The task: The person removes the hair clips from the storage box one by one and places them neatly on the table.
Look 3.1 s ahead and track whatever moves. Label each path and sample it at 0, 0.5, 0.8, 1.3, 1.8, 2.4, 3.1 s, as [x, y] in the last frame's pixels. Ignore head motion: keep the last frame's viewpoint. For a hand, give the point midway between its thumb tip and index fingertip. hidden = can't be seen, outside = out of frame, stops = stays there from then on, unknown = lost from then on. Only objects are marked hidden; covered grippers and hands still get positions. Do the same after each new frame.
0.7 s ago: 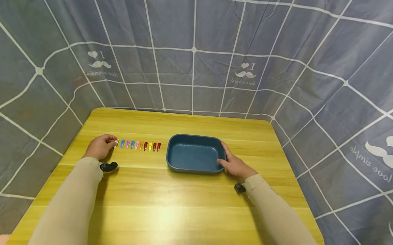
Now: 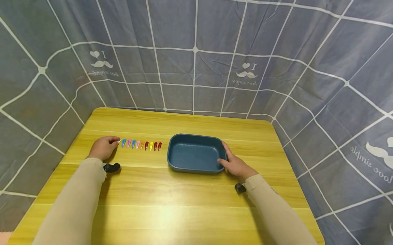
left hand: [116, 141] [115, 141] [116, 142] [115, 142] [115, 141] [111, 136] [132, 141]

